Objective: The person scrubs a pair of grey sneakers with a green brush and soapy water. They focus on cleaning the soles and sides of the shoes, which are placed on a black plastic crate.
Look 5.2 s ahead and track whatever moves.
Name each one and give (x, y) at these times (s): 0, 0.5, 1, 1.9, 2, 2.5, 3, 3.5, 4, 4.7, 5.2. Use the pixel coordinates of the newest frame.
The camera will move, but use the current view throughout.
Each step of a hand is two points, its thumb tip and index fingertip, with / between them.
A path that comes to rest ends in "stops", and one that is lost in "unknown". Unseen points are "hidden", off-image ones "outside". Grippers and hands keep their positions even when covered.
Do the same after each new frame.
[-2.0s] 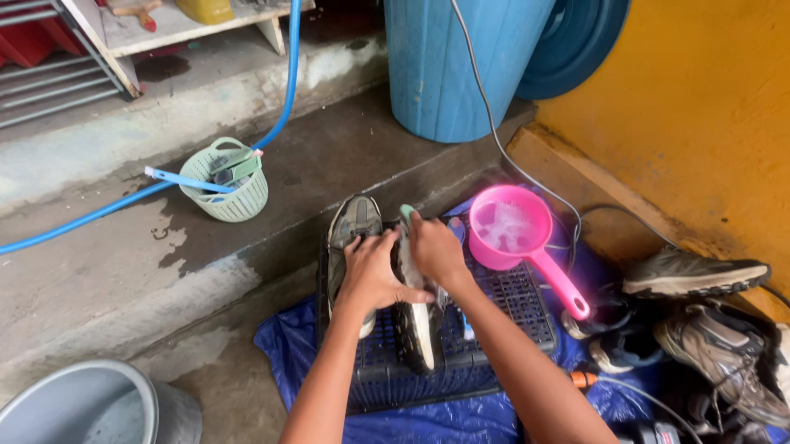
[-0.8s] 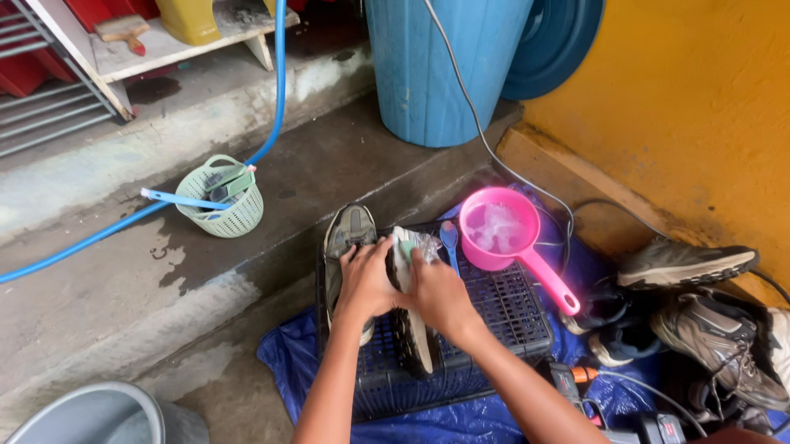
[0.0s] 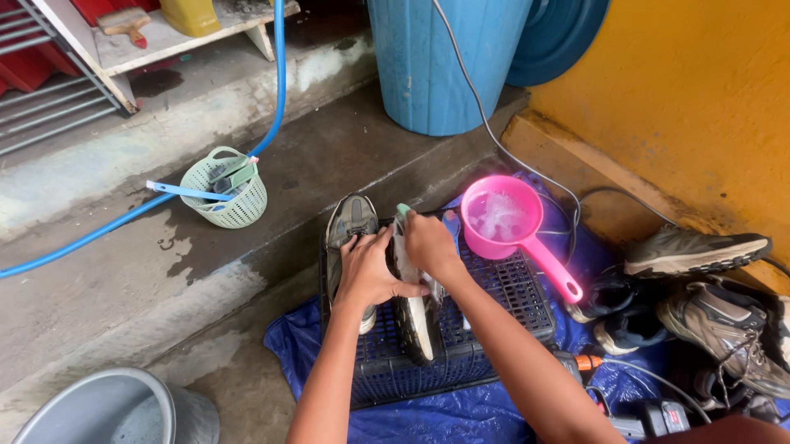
grey sneaker with white midsole: (416, 305) (416, 304) (416, 307) (415, 300) (415, 286) (415, 287) (416, 288) (416, 288) (415, 287) (413, 297) (417, 294)
green scrub brush: (404, 217) (407, 223) (406, 242) (413, 238) (421, 214) (429, 217) (430, 235) (423, 235) (418, 212) (403, 228) (404, 221)
right hand: (408, 226)/(411, 218) (414, 235)/(415, 224) (402, 277)/(411, 239) (420, 258)/(420, 235) (424, 229)/(424, 213) (433, 232)/(432, 215) (427, 253)/(426, 233) (422, 253)/(417, 237) (419, 224)/(419, 210) (411, 250)/(411, 228) (411, 235)/(410, 220)

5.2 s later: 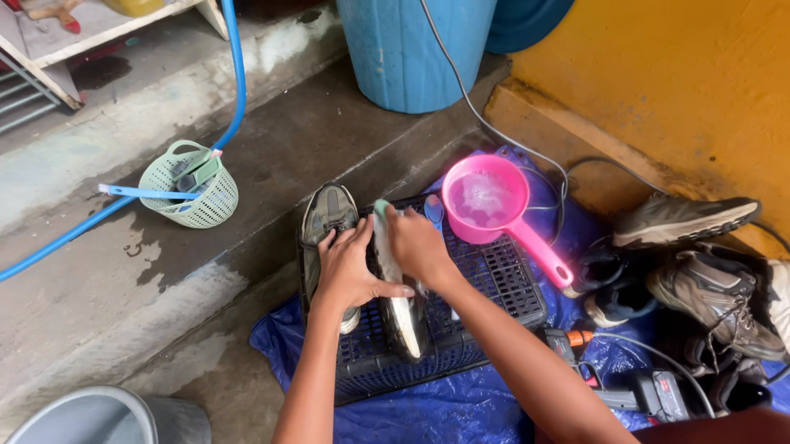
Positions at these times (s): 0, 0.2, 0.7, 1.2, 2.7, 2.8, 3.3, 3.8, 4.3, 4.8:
grey sneaker with white midsole: (400, 290) (399, 294) (395, 280) (375, 201) (408, 263) (407, 263) (397, 268) (395, 265) (387, 266) (395, 283)
green scrub brush: (383, 212) (381, 220) (409, 205) (409, 206) (457, 181) (420, 201) (396, 214) (404, 231) (388, 228) (379, 202)
left hand: (413, 296)/(370, 217) (413, 292)/(368, 215) (411, 251)/(365, 214) (376, 230)/(306, 152) (420, 314)/(396, 274) (406, 299)/(388, 266) (405, 299)/(381, 213) (406, 308)/(386, 222) (398, 303)/(372, 211) (399, 300)/(372, 215)
right hand: (391, 227)/(388, 210) (392, 235)/(390, 226) (393, 225)/(409, 194) (391, 229)/(403, 183) (459, 199)/(465, 177) (428, 229)/(424, 202) (404, 243)/(411, 209) (391, 286)/(418, 234) (394, 268)/(398, 230) (382, 232)/(386, 202)

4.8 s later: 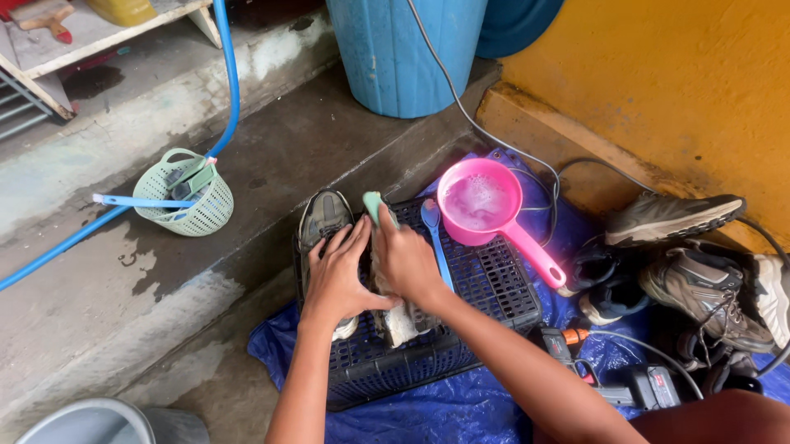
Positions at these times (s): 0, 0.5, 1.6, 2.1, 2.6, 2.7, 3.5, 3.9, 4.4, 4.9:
grey sneaker with white midsole: (391, 286) (399, 278) (390, 280) (393, 300) (395, 312) stops
green scrub brush: (374, 206) (378, 188) (382, 208) (399, 207) (394, 212) (396, 207) (388, 209) (392, 209) (394, 232) (385, 219)
left hand: (396, 303)/(367, 219) (396, 307)/(367, 221) (396, 308)/(365, 216) (391, 279)/(370, 226) (393, 296)/(385, 228) (397, 294)/(385, 228) (397, 277)/(377, 229) (395, 277)/(377, 233) (396, 280)/(375, 239) (393, 275)/(376, 242)
right hand: (377, 236)/(381, 207) (383, 207)/(384, 187) (388, 233)/(390, 211) (375, 240)/(400, 203) (399, 236)/(397, 216) (399, 218)/(397, 208) (396, 230)/(395, 209) (400, 234)/(399, 213) (399, 261)/(401, 239) (390, 245)/(390, 223)

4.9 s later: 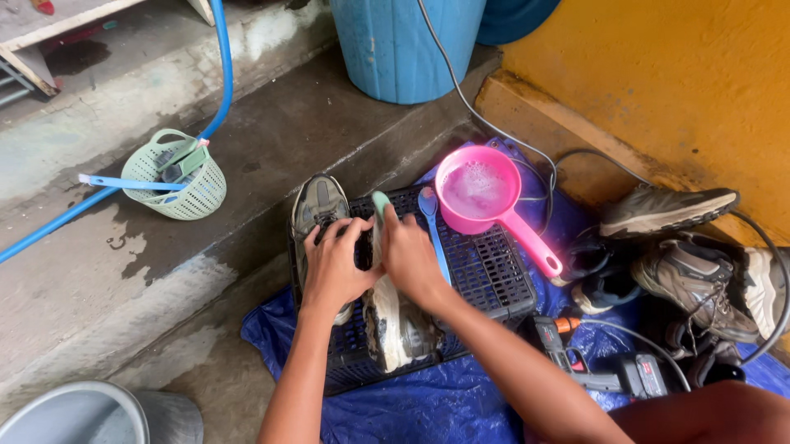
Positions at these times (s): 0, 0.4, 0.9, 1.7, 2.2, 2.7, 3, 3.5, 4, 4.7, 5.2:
grey sneaker with white midsole: (395, 302) (393, 300) (394, 299) (397, 294) (395, 299) (390, 307) (396, 301) (390, 307) (389, 303) (389, 299) (397, 278)
green scrub brush: (381, 206) (378, 200) (379, 193) (391, 202) (387, 200) (382, 226) (383, 204) (378, 223) (377, 210) (388, 221) (383, 188)
left hand: (389, 262)/(373, 229) (389, 262)/(373, 228) (392, 261)/(370, 228) (392, 261)/(373, 227) (393, 258)/(370, 228) (389, 257)/(367, 229) (391, 255)/(372, 224) (390, 254)/(367, 230) (386, 250)/(367, 226) (389, 247)/(373, 214) (384, 280)/(364, 206)
right hand: (387, 232)/(387, 210) (384, 224)/(387, 203) (385, 209)/(384, 195) (394, 217)/(392, 208) (393, 222)/(392, 202) (387, 253)/(385, 224) (389, 227)/(389, 204) (385, 252)/(384, 222) (384, 241)/(381, 213) (394, 248)/(395, 224) (385, 198)/(385, 183)

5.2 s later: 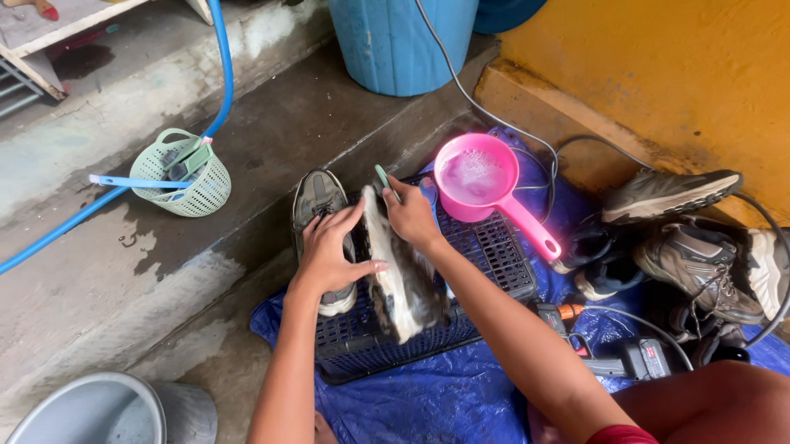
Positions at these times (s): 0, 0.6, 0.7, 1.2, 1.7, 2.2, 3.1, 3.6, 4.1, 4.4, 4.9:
grey sneaker with white midsole: (399, 268) (388, 265) (386, 262) (383, 251) (387, 251) (384, 249) (387, 250) (386, 252) (391, 261) (388, 252) (387, 253)
green scrub brush: (384, 180) (372, 187) (378, 183) (373, 210) (388, 227) (385, 219) (385, 222) (384, 215) (376, 193) (387, 229) (384, 216)
left hand: (385, 269)/(365, 197) (400, 290)/(360, 197) (402, 289)/(358, 201) (392, 278)/(357, 203) (395, 274)/(365, 207) stops
right hand: (386, 189)/(386, 175) (382, 225)/(382, 183) (389, 224)/(390, 185) (371, 257)/(384, 212) (389, 270)/(399, 225) (389, 254)/(395, 219) (391, 260)/(395, 220) (378, 263)/(397, 213) (381, 230)/(385, 191) (386, 272)/(398, 227) (371, 263)/(396, 217)

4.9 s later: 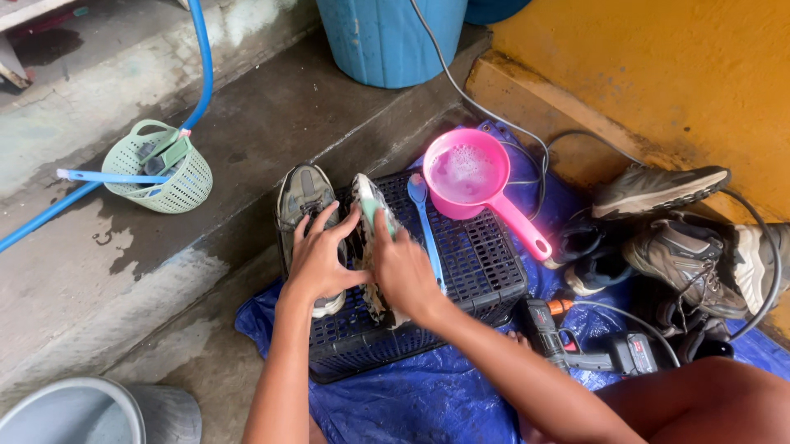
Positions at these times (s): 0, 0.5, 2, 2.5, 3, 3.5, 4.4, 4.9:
green scrub brush: (373, 215) (371, 206) (388, 213) (375, 193) (372, 181) (365, 185) (379, 199) (381, 223)
left hand: (387, 274)/(356, 207) (389, 271)/(356, 206) (387, 284)/(359, 208) (390, 279)/(358, 208) (387, 284)/(361, 207) (399, 326)/(358, 220) (403, 327)/(359, 221) (395, 321)/(361, 218)
right hand: (360, 263)/(385, 215) (374, 237)/(379, 203) (377, 255)/(399, 216) (373, 229)/(385, 193) (376, 210)/(379, 177) (375, 218)/(375, 182) (384, 234)/(387, 200) (383, 257)/(391, 222)

